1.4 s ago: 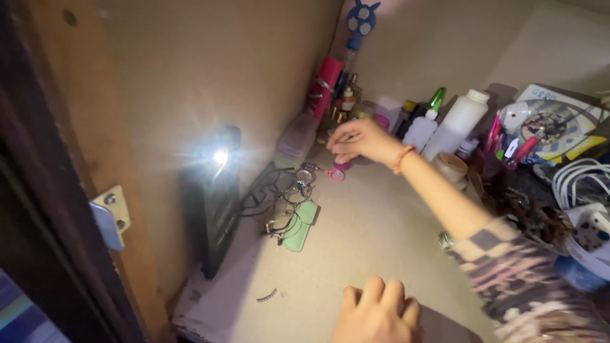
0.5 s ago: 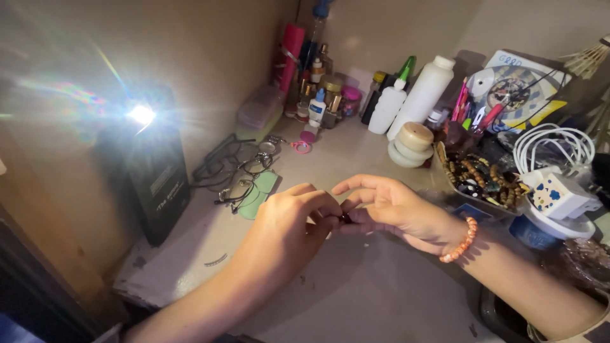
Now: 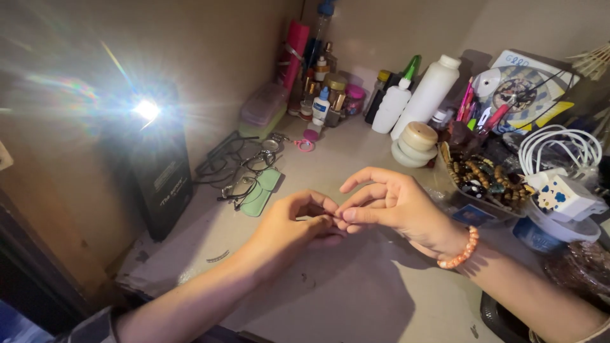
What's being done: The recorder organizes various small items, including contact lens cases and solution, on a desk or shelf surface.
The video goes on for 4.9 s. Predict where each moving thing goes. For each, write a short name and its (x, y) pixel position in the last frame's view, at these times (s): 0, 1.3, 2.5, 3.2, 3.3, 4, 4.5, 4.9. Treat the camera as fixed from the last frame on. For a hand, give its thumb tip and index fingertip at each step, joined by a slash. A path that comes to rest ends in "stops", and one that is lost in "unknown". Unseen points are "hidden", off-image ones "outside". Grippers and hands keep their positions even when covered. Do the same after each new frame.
small purple hair clip: hidden (339, 229) hidden hidden hidden hidden (305, 210) (314, 216)
silver metal wristwatch: (272, 144) (272, 144) (278, 147) (285, 163) (285, 163) (285, 163) (285, 163) (289, 147)
left hand: (328, 215)/(332, 211) (332, 236)/(351, 220) (349, 252)/(357, 249) (352, 256)/(360, 252) (351, 257)/(359, 253) (321, 217)/(329, 208) (313, 213)/(316, 202) (323, 218)/(321, 206)
right hand: (353, 214)/(345, 193) (360, 203)/(354, 175) (288, 134)/(285, 123) (301, 137)/(293, 135) (300, 135)/(293, 130) (308, 148)/(301, 144) (290, 162)/(286, 158) (297, 135)/(291, 127)

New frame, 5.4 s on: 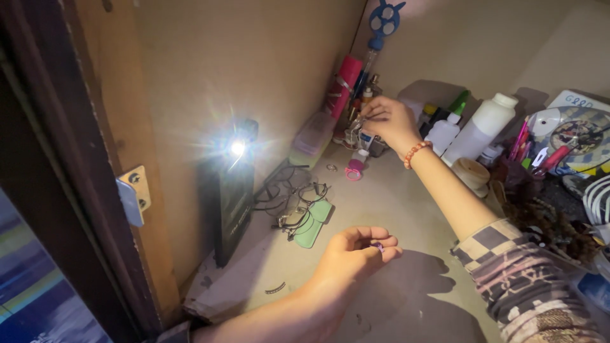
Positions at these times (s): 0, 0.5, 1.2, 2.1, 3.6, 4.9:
small purple hair clip: (378, 248) (388, 256) (390, 261) (386, 254) (383, 253) hidden
silver metal wristwatch: (356, 131) (346, 144) stops
left hand: (385, 249)/(384, 237) (391, 257)/(393, 243) (391, 264)/(396, 248) (391, 256)/(391, 243) (390, 255)/(389, 241) (359, 168)/(357, 156)
right hand: (363, 126)/(362, 114) (352, 147)/(351, 137) (344, 146)/(349, 137) (361, 156)/(361, 147) (331, 157)/(334, 150) (387, 138)/(383, 131)

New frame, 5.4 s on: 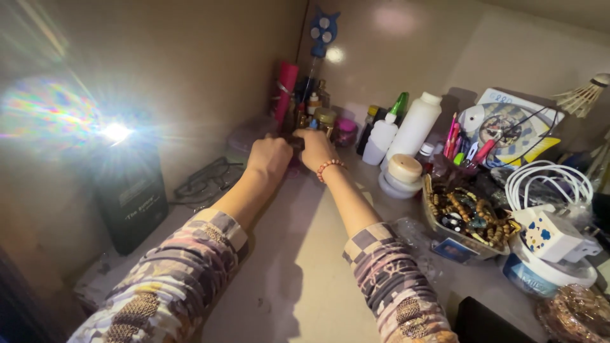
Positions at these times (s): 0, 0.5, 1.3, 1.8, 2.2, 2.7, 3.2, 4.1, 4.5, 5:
magenta and white contact lens case: (301, 164) (301, 164) (301, 164) (301, 164) (319, 190) (353, 239) (352, 273) stops
small red and white contact lens case: hidden hidden hidden hidden hidden hidden hidden (299, 144) (341, 200) (354, 242)
left hand: (277, 156)/(280, 156) (277, 147)/(280, 147) (348, 250)/(348, 238) (348, 242)/(349, 226) (307, 158)/(305, 157) (332, 235)/(343, 223) (329, 252)/(346, 253) (330, 241)/(327, 244) (322, 242)/(322, 244) (303, 189)/(303, 188)
right hand: (305, 148)/(295, 131) (316, 147)/(308, 137) (363, 182)/(357, 189) (319, 163)/(300, 154) (333, 161)/(317, 146) (372, 251)/(364, 242) (346, 180)/(341, 171) (307, 147)/(302, 140) (337, 201)/(338, 193) (352, 212)/(347, 209)

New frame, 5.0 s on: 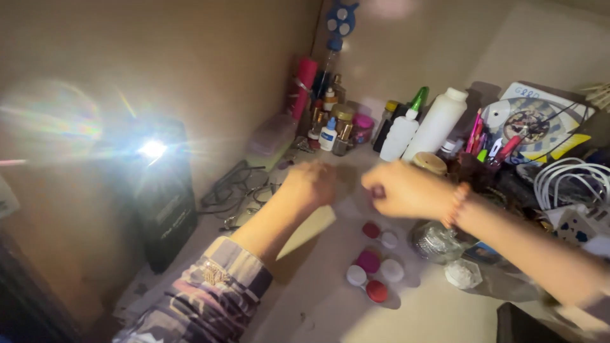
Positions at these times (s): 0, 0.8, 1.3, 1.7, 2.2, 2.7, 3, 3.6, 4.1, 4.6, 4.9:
red and white contact lens case: hidden hidden hidden (335, 151) (344, 226) (335, 236) stops
left hand: (323, 183)/(322, 182) (322, 165)/(315, 147) (321, 172)/(310, 153) (321, 172)/(308, 152) (325, 203)/(329, 205) (328, 215)/(327, 214) (351, 199)/(347, 194) (377, 172)/(376, 117) (344, 181)/(338, 153) (344, 182)/(342, 157) (346, 183)/(343, 164)
right hand: (379, 206)/(373, 204) (328, 151)/(316, 136) (329, 153)/(314, 134) (334, 163)/(338, 152) (365, 236)/(351, 220) (362, 223)/(347, 214) (365, 193)/(358, 200) (419, 98)/(372, 107) (363, 79)/(362, 67) (312, 91)/(311, 82) (310, 90)/(306, 83)

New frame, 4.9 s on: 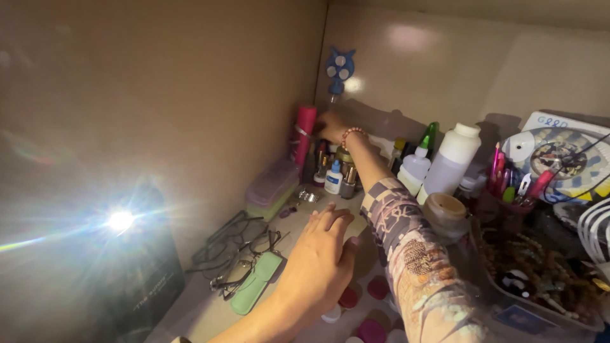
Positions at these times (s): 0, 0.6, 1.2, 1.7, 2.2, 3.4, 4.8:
small dark bottle: hidden hidden (327, 158) (314, 189) (318, 154) hidden hidden
left hand: (354, 241)/(350, 218) (356, 244)/(351, 221) (350, 262)/(348, 235) (349, 263)/(348, 233) (353, 262)/(351, 238) (373, 239)/(384, 164) outside
right hand: (318, 134)/(314, 128) (326, 127)/(322, 119) (337, 158)/(327, 149) (324, 197)/(308, 184) (314, 159)/(313, 152) (409, 142)/(356, 153) unknown

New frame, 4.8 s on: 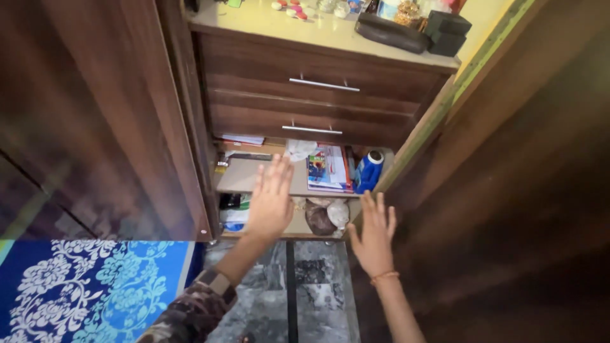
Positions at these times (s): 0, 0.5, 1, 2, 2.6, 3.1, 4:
small red and white contact lens case: outside outside outside outside outside outside (311, 14)
red and white contact lens case: (279, 5) (279, 5) (279, 5) (279, 5) (279, 5) (279, 5) (292, 29)
left hand: (289, 199)/(289, 165) (317, 228)/(318, 197) (299, 206)/(299, 175) (269, 186)/(271, 183) (273, 178)/(272, 175) (314, 122)/(318, 93) (287, 31)/(291, 27)
right hand: (350, 222)/(364, 194) (315, 238)/(323, 200) (299, 223)/(306, 186) (337, 197)/(341, 192) (343, 196)/(326, 193) (351, 136)/(315, 129) (318, 27)/(305, 14)

